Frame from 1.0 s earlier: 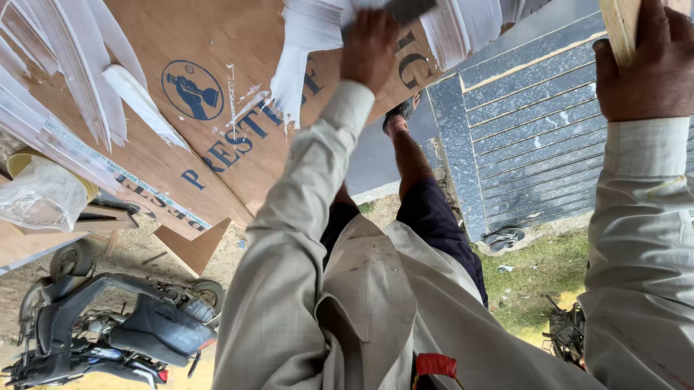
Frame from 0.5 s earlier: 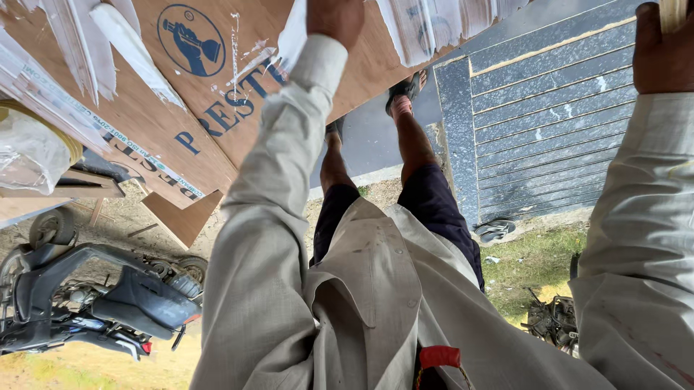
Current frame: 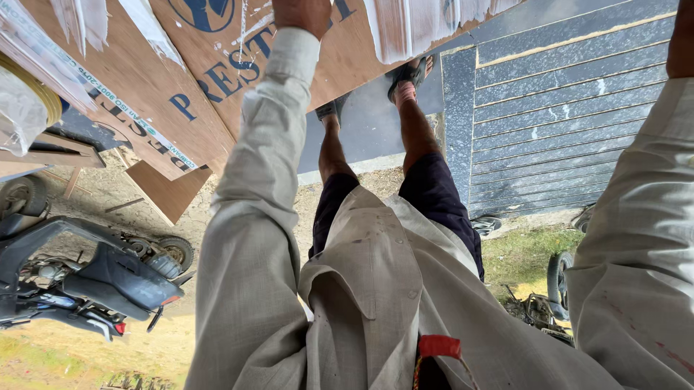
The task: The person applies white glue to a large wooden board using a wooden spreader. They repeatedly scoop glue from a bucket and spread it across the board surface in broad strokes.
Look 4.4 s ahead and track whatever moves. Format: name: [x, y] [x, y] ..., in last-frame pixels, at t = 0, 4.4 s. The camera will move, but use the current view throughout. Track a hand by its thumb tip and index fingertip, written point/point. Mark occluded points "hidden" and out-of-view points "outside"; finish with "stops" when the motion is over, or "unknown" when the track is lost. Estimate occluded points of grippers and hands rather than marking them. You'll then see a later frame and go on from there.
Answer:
left hand: [337, 17]/[340, 4] outside
right hand: [670, 8]/[682, 5] [443, 164]/[448, 151]

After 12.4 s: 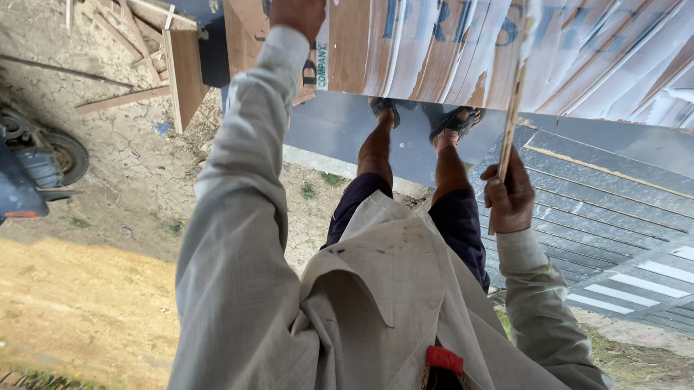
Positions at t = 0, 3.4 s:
long glue-tipped wooden stick: [515, 97] [482, 89]
right hand: [493, 179]/[511, 146] [466, 164]/[478, 135]

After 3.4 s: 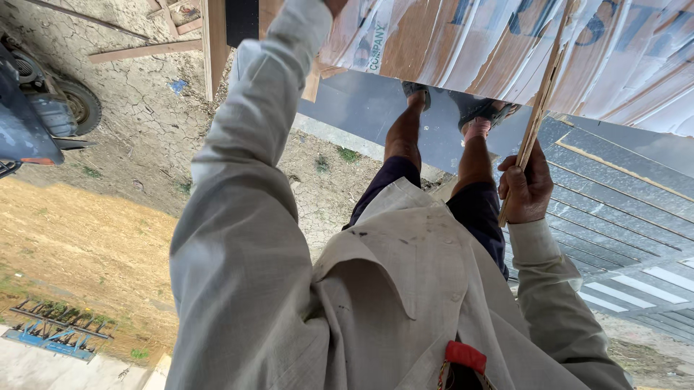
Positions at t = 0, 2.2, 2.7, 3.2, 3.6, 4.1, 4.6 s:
orange rectangular glue spreader: hidden hidden [565, 57] [440, 87] [364, 106] [569, 84] outside
long glue-tipped wooden stick: [545, 87] [567, 95] [553, 108] [552, 99] [558, 99] [550, 100] [545, 88]
right hand: [514, 166]/[530, 135] [582, 199]/[601, 165] [584, 199]/[597, 169] [585, 201]/[591, 172] [587, 196]/[586, 169] [588, 201]/[599, 163] [594, 197]/[601, 159]

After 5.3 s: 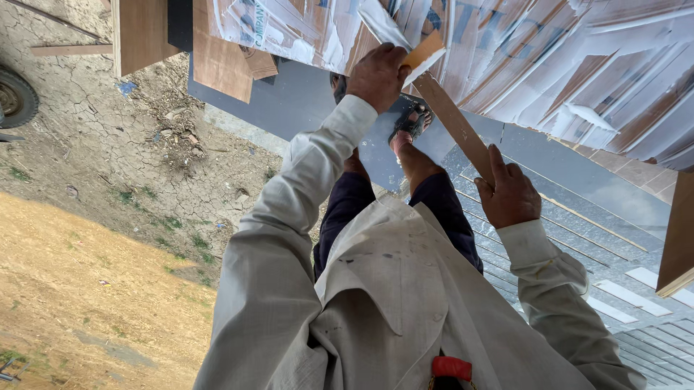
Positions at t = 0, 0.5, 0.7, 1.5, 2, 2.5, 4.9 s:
orange rectangular glue spreader: [419, 57] [327, 4] [344, 65] [242, 84] [196, 108] [220, 116] [159, 58]
long glue-tipped wooden stick: [436, 97] [435, 98] [463, 87] outside outside hidden hidden
left hand: [405, 64]/[399, 55] outside [345, 54]/[337, 60] [235, 75]/[241, 80] [190, 101]/[199, 106] [216, 114]/[225, 117] [160, 65]/[159, 63]
right hand: [478, 183]/[494, 146] [476, 189]/[495, 156] [482, 190]/[509, 159] outside outside unknown

